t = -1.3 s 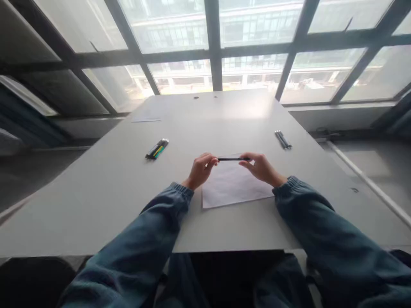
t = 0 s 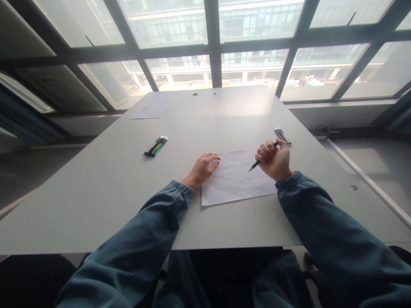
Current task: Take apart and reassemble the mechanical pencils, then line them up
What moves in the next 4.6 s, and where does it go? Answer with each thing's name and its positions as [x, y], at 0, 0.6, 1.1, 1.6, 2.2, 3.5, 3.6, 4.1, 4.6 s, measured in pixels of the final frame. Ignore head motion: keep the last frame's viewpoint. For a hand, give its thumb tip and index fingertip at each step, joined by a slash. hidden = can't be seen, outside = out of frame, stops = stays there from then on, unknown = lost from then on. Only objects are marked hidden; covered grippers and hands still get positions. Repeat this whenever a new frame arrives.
black mechanical pencil: [263, 157] [261, 158] [262, 149] [263, 151] [252, 164] [267, 160] [265, 161] [247, 160] [242, 161]
white sheet of paper: [235, 176] [235, 176] [245, 179] [243, 176] stops
left hand: [218, 163]/[221, 161] [224, 174]/[226, 165] [228, 184]/[233, 166] [227, 184]/[230, 166] [227, 184]/[230, 166] [227, 178]/[229, 162] [225, 169]/[228, 159] [225, 168]/[227, 166] [230, 176]/[235, 166]
right hand: [275, 137]/[277, 151] [270, 133]/[262, 143] [256, 142]/[258, 147] [247, 149]/[250, 157] [236, 168]/[243, 171] [253, 150]/[249, 153] [255, 150]/[251, 152] [248, 164]/[242, 150] [241, 161]/[240, 152]

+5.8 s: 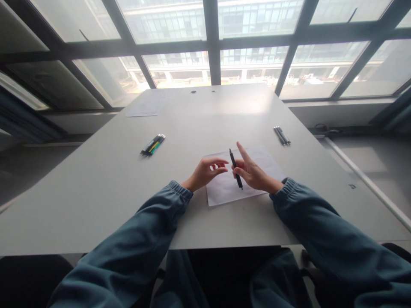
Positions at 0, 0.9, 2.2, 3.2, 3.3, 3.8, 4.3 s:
black mechanical pencil: [236, 169] [223, 157] [276, 134] [279, 138] stops
left hand: [229, 169]/[229, 164] [213, 152]/[212, 151] [211, 151]/[212, 148] [213, 155]/[217, 153] stops
right hand: [235, 170]/[238, 142] [239, 161]/[237, 163] [284, 142]/[284, 145] [283, 146]/[282, 148] stops

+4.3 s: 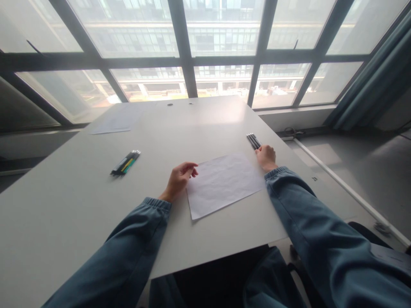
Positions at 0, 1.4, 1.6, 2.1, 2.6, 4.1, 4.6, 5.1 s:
left hand: [194, 169]/[198, 167] [193, 170]/[198, 168] [194, 169]/[198, 168] [195, 169]/[198, 168] [195, 170]/[198, 168] [204, 181]/[203, 171] [189, 167]/[191, 163] [131, 160]/[132, 158]
right hand: [257, 151]/[257, 153] [256, 151]/[257, 153] [256, 151]/[257, 152] [257, 150]/[257, 152] [258, 151]/[258, 154] [220, 173]/[217, 173] stops

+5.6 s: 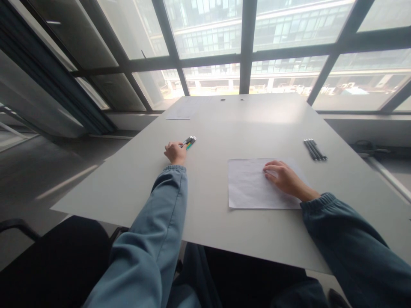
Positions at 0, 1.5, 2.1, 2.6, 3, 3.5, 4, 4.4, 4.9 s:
black mechanical pencil with clip: [179, 145] [245, 157] [264, 158] stops
left hand: [185, 146]/[183, 146] [250, 157]/[248, 160] [246, 159]/[245, 156] [243, 158]/[242, 156] stops
right hand: [266, 174]/[262, 172] [260, 167]/[256, 168] [276, 160]/[273, 158] [278, 159]/[278, 157] stops

